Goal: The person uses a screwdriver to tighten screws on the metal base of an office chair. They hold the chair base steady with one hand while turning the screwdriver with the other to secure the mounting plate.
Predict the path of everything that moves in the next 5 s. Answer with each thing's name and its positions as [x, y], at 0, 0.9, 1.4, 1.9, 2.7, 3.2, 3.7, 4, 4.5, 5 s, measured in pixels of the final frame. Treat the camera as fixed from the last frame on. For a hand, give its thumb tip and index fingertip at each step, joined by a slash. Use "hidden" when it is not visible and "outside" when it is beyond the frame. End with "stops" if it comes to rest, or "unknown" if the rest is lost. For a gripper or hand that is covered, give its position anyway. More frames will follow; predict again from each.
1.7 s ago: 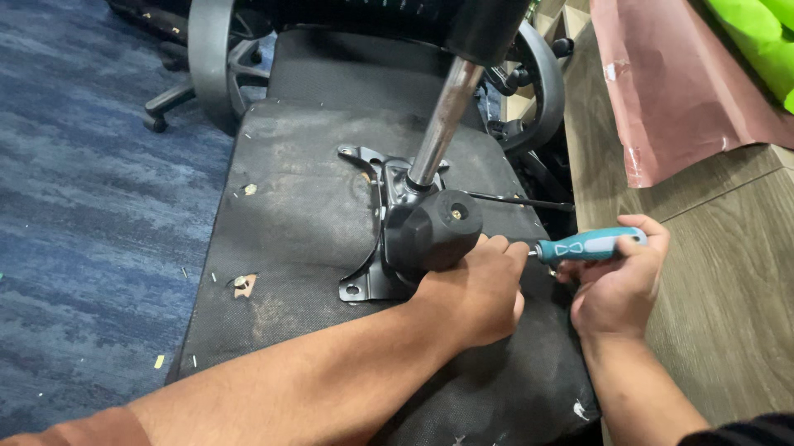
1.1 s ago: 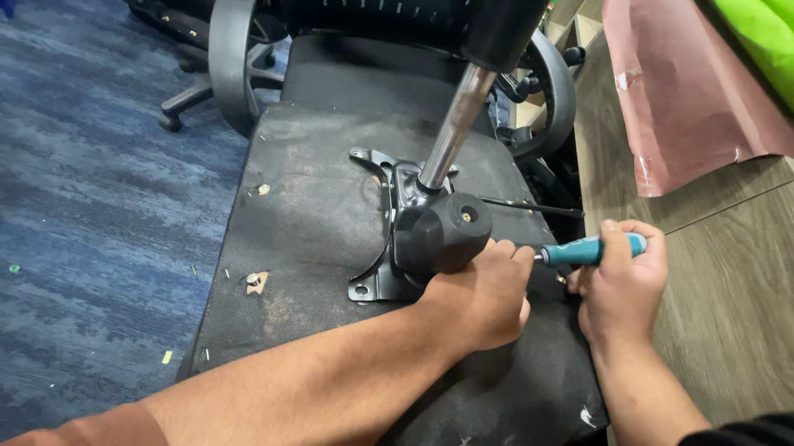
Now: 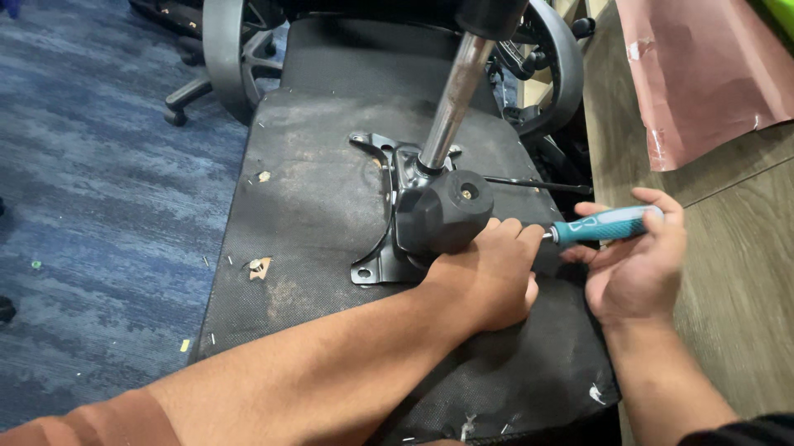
right hand: [652, 216]/[640, 195] [651, 197]/[625, 196] [615, 200]/[623, 203] [627, 199]/[634, 193] [640, 199]/[628, 201] [629, 198]/[625, 200] [629, 200]/[633, 192] [638, 198]/[626, 201] [624, 189]/[626, 197] [630, 193]/[629, 190]

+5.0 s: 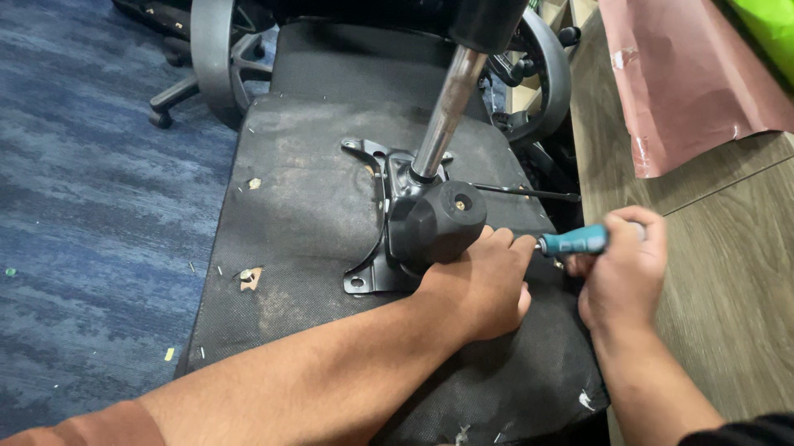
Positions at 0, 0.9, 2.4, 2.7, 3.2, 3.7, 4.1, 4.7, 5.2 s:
right hand: [617, 203]/[616, 200] [617, 207]/[615, 208] [626, 226]/[615, 210] [628, 231]/[628, 211] [629, 233]/[625, 216] [623, 214]/[617, 213] [628, 210]/[619, 210] [617, 210]/[621, 199] [621, 233]/[625, 218]

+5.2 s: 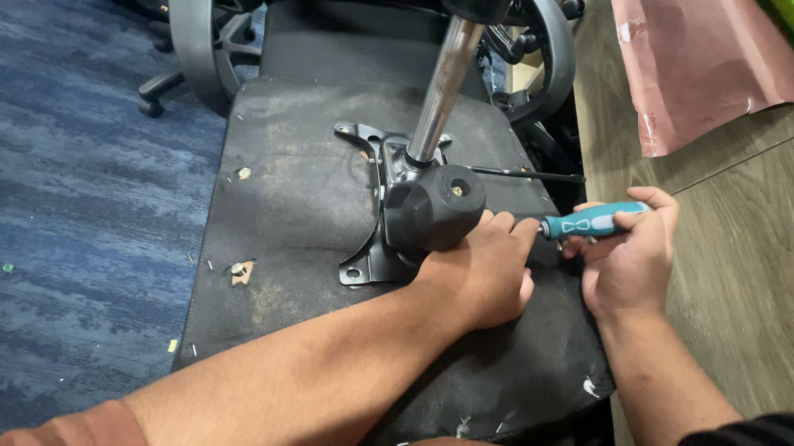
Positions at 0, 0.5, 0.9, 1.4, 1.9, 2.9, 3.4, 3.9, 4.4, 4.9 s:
right hand: [627, 218]/[631, 202] [636, 195]/[624, 187] [632, 207]/[626, 196] [628, 204]/[625, 194] [638, 211]/[641, 199] [617, 211]/[633, 198] [625, 198]/[627, 201] [628, 194]/[626, 202] [625, 195]/[627, 199] [615, 193]/[629, 192]

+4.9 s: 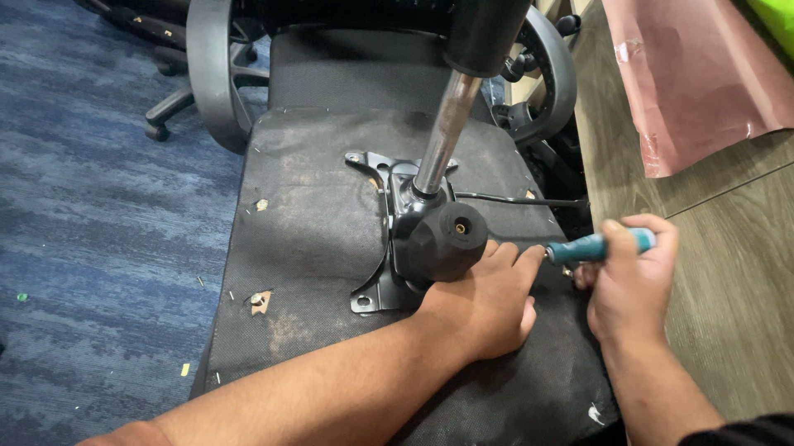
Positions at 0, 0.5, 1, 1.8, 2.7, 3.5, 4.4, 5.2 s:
left hand: [531, 306]/[534, 246] [531, 308]/[535, 248] [531, 309]/[535, 248] [530, 314]/[536, 252] [529, 316]/[538, 269] [536, 320]/[539, 266] [539, 315]/[543, 265] [540, 315]/[539, 274]
right hand: [615, 217]/[629, 215] [632, 249]/[644, 228] [634, 232]/[631, 217] [638, 239]/[629, 220] [640, 240]/[639, 230] [624, 225]/[628, 225] [625, 231]/[619, 229] [620, 228]/[611, 242]

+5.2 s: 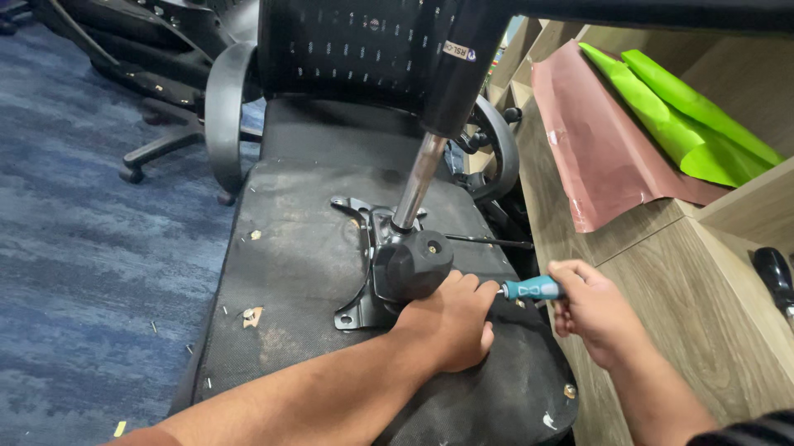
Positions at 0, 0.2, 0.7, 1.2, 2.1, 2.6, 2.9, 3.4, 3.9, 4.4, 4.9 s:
left hand: [490, 331]/[488, 298] [489, 329]/[490, 287] [488, 328]/[487, 292] [487, 324]/[490, 283] [487, 323]/[488, 278] [488, 323]/[492, 279] [489, 324]/[490, 279] [489, 323]/[491, 278] [488, 325]/[490, 280] [486, 325]/[488, 285] [486, 325]/[486, 285]
right hand: [552, 264]/[547, 277] [578, 271]/[564, 267] [570, 259]/[543, 269] [553, 272]/[545, 281] [551, 265]/[539, 274] [564, 276]/[550, 264] [582, 261]/[563, 260] [596, 259]/[570, 262] [572, 249]/[553, 254] [562, 268]/[549, 266] [558, 275]/[553, 255]

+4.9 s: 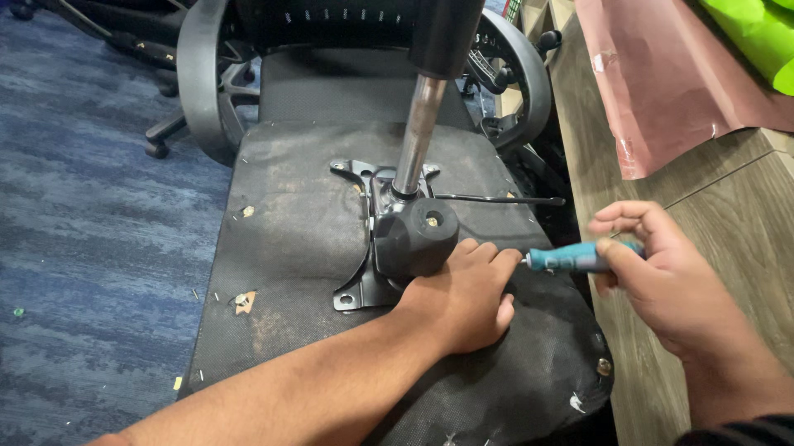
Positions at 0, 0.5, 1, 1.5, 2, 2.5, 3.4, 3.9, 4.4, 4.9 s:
right hand: [600, 241]/[594, 217] [620, 247]/[622, 210] [620, 227]/[604, 221] [613, 231]/[601, 213] [610, 234]/[599, 221] [630, 231]/[615, 221] [621, 219]/[605, 218] [600, 230]/[596, 190] [629, 233]/[612, 204] [610, 214]/[592, 217]

